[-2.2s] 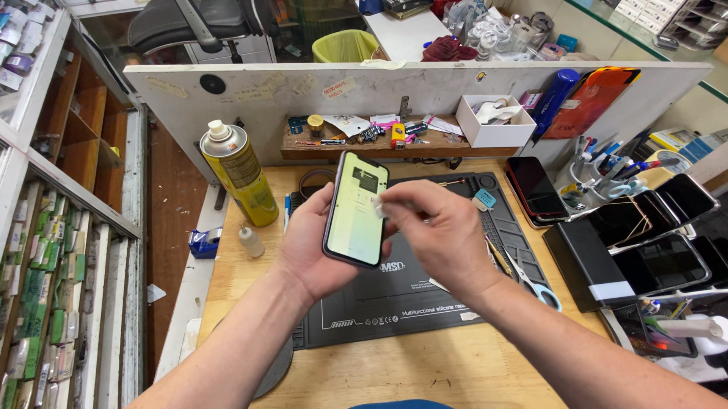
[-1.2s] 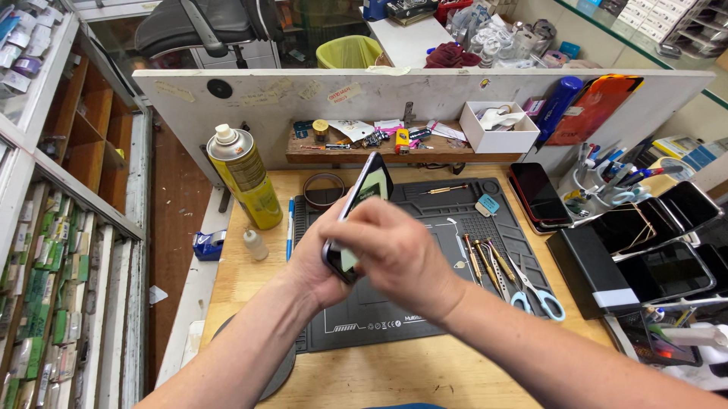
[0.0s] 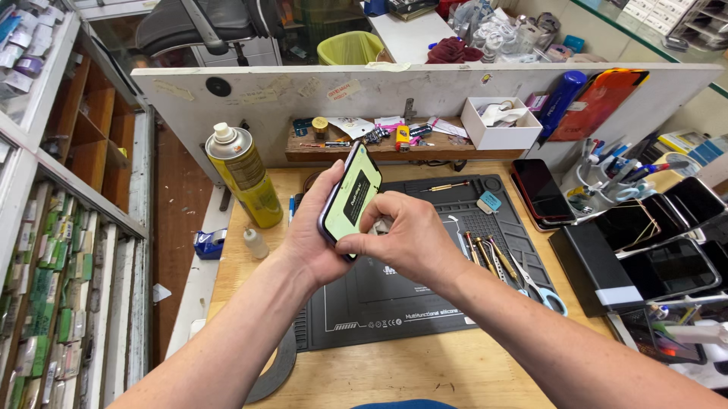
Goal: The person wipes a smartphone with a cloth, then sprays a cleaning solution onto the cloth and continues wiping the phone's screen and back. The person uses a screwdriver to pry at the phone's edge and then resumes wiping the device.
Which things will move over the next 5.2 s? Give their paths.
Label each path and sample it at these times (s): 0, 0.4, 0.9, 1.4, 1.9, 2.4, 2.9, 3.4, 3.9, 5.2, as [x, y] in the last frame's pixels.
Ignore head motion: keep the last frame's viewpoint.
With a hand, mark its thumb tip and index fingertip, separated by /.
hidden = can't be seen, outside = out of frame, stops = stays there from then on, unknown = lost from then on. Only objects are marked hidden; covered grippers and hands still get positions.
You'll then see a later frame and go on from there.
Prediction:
lavender iPhone: [350, 197] [351, 205] [352, 206] [348, 205] [348, 214] [351, 229] [338, 238] [344, 240] [354, 223] [345, 217]
small white cleaning cloth: [381, 227] [402, 200] [397, 201] [383, 171] [380, 166] [370, 174] [316, 230] [327, 221] [397, 183] [407, 201]
left hand: [336, 163]/[357, 174] [338, 168]/[369, 185] [347, 174]/[370, 188] [338, 171]/[364, 187] [334, 179]/[367, 191] [346, 196]/[364, 213] [340, 208]/[354, 220] [348, 211]/[361, 217] [346, 179]/[387, 199] [328, 182]/[363, 207]
right hand: [343, 246]/[364, 237] [396, 171]/[404, 191] [396, 170]/[400, 190] [396, 168]/[388, 160] [394, 160]/[387, 154] [376, 175]/[367, 164] [350, 259]/[325, 245] [353, 254]/[331, 239] [402, 174]/[391, 166] [409, 190]/[401, 186]

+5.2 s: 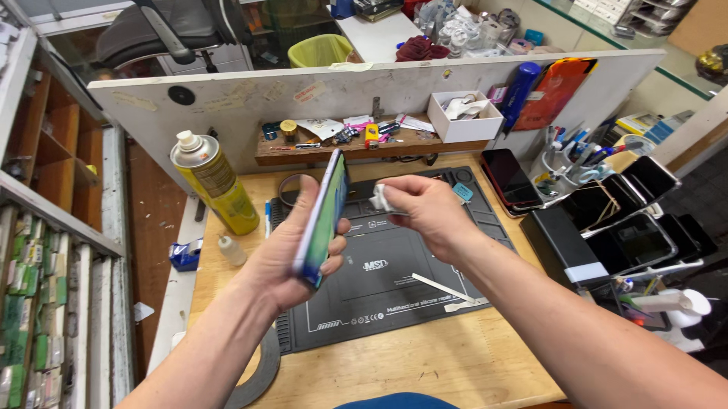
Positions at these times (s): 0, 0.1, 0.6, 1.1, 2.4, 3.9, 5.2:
lavender iPhone: [322, 218] [328, 224] [344, 238] [329, 233] [333, 255] [341, 253] [333, 235]
small white cleaning cloth: [383, 199] [390, 192] [360, 198] [323, 244] [317, 250] [369, 199] [375, 189]
left hand: [302, 184]/[340, 208] [320, 196]/[339, 208] [289, 178]/[369, 194] [269, 178]/[355, 189] [342, 209]/[364, 215] [337, 218]/[356, 229] [327, 185]/[363, 197]
right hand: [384, 188]/[377, 185] [396, 184]/[392, 181] [355, 203]/[354, 196] [344, 241]/[327, 232] [335, 241]/[327, 229] [373, 200]/[354, 190] [376, 177]/[360, 172]

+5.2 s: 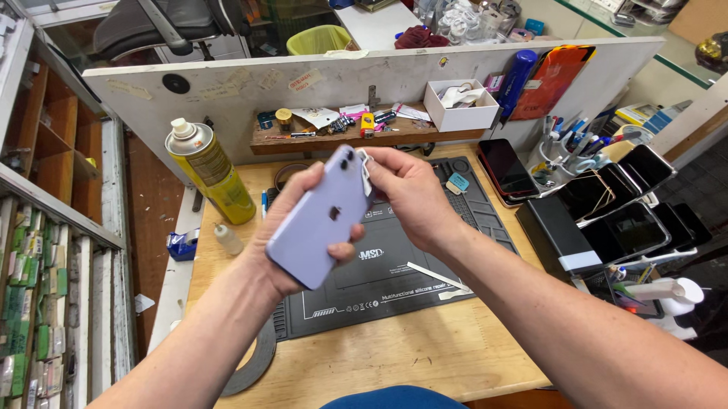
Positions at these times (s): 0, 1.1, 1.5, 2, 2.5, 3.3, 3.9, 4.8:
lavender iPhone: [322, 217] [317, 201] [325, 220] [317, 209] [317, 212] [301, 207] [318, 216] [323, 220]
small white cleaning cloth: [365, 173] [366, 170] [311, 218] [300, 231] [332, 212] [302, 194] [306, 228] [341, 155]
left hand: [315, 167]/[352, 180] [294, 162]/[340, 167] [311, 174]/[346, 182] [297, 186]/[322, 183] [293, 203]/[325, 194] [304, 182]/[307, 200] [319, 181]/[326, 204] [322, 166]/[362, 200]
right hand: [365, 161]/[350, 156] [365, 162]/[363, 154] [314, 219]/[306, 208] [313, 240]/[307, 225] [341, 223]/[338, 209] [314, 198]/[305, 186] [317, 231]/[307, 218] [355, 164]/[347, 159]

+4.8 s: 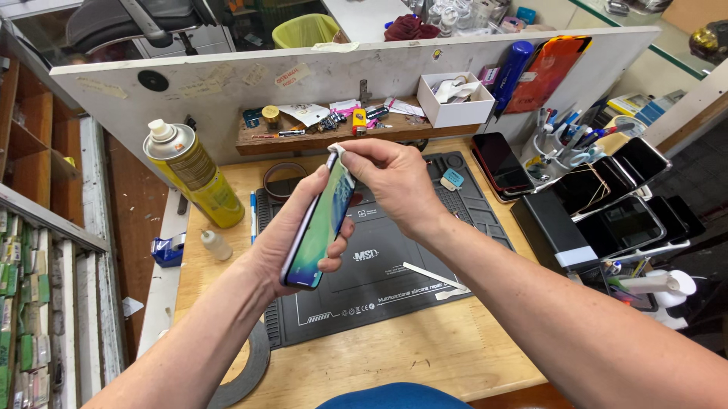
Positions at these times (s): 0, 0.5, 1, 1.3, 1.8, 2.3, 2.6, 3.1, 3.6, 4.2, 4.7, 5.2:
lavender iPhone: [320, 222] [311, 221] [329, 225] [323, 211] [316, 228] [320, 235] [316, 226] [328, 226] [331, 237] [327, 234] [331, 242] [326, 254]
small white cleaning cloth: [337, 152] [352, 176] [340, 155] [340, 161] [315, 189] [340, 179] [313, 217] [308, 229] [344, 164] [359, 165] [369, 174] [330, 217]
left hand: [317, 165]/[360, 199] [299, 163]/[357, 199] [327, 172]/[357, 205] [318, 169]/[346, 195] [324, 181]/[334, 208] [326, 194]/[343, 228] [316, 188]/[321, 220] [280, 167]/[354, 182] [290, 165]/[363, 185] [307, 175]/[364, 192] [315, 190]/[365, 207] [333, 215]/[348, 228]
right hand: [351, 162]/[343, 156] [347, 163]/[336, 158] [343, 161]/[334, 155] [336, 164]/[331, 152] [327, 193]/[306, 179] [338, 184]/[328, 174] [323, 223]/[311, 212] [315, 236]/[313, 225] [353, 173]/[351, 168] [360, 167]/[357, 169] [372, 179]/[368, 181] [342, 226]/[322, 208]

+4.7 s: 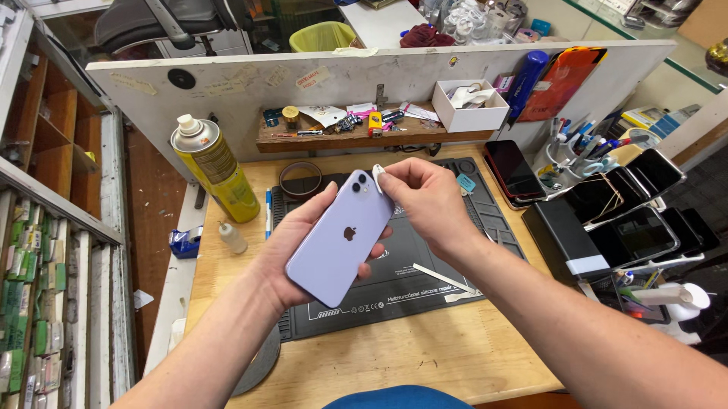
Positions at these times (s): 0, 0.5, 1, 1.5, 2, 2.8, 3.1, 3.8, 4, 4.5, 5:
lavender iPhone: [341, 239] [335, 252] [332, 261] [332, 259] [356, 253] [363, 255] [367, 248] [364, 263] [368, 269] [368, 269] [359, 258]
small white cleaning cloth: [379, 175] [339, 215] [338, 219] [380, 165] stops
copper precision screwdriver with red cap: [450, 231] [450, 231] [450, 231] [450, 231] [500, 196] [515, 166] [493, 158] [429, 164] [403, 170] [378, 158] [389, 152]
left hand: [328, 187]/[376, 204] [344, 213]/[358, 226] [336, 216]/[353, 234] [326, 220]/[360, 235] [365, 229]/[359, 227] [382, 237]/[373, 228] [364, 226]/[354, 209] [345, 241]/[333, 219] [378, 230]/[371, 227] [363, 222]/[352, 240] [384, 302]/[400, 250]
right hand: [383, 178]/[380, 180] [353, 222]/[335, 204] [347, 220]/[333, 207] [429, 205]/[430, 178] [460, 212]/[466, 220] [503, 196]/[514, 194] [477, 189]/[499, 174] [417, 199]/[430, 181] [395, 208]/[404, 190] [381, 196]/[403, 180] [392, 188]/[399, 183]

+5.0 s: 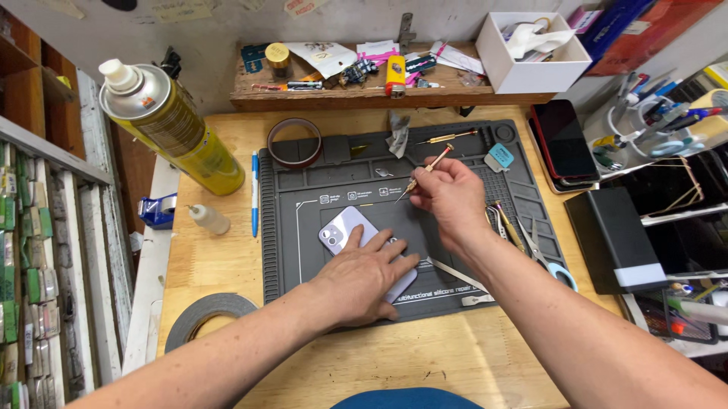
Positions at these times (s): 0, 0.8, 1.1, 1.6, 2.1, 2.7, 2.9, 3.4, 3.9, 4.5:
lavender iPhone: [366, 252] [337, 252] [329, 253] [327, 254] [331, 224] [333, 223] [332, 223] [332, 223] [333, 226] [337, 229]
copper precision screwdriver with red cap: [427, 170] [376, 153] [358, 150] [356, 146] [363, 129] [361, 134] [361, 132] [345, 129] [348, 135] [353, 140]
left hand: [394, 317]/[418, 254] [394, 253]/[369, 229] [384, 231]/[352, 214] [359, 211]/[344, 213] [341, 185]/[338, 182] [337, 172]/[341, 177] [336, 171]/[341, 178] [330, 165]/[336, 174] [331, 170]/[338, 177] [339, 171]/[344, 179]
right hand: [413, 168]/[422, 159] [367, 151]/[376, 144] [354, 150]/[362, 146] [356, 146]/[363, 142] [366, 123]/[398, 78] [359, 129]/[384, 89] [359, 128]/[390, 84] [347, 130]/[380, 62] [349, 134]/[382, 67] [347, 138]/[383, 72]

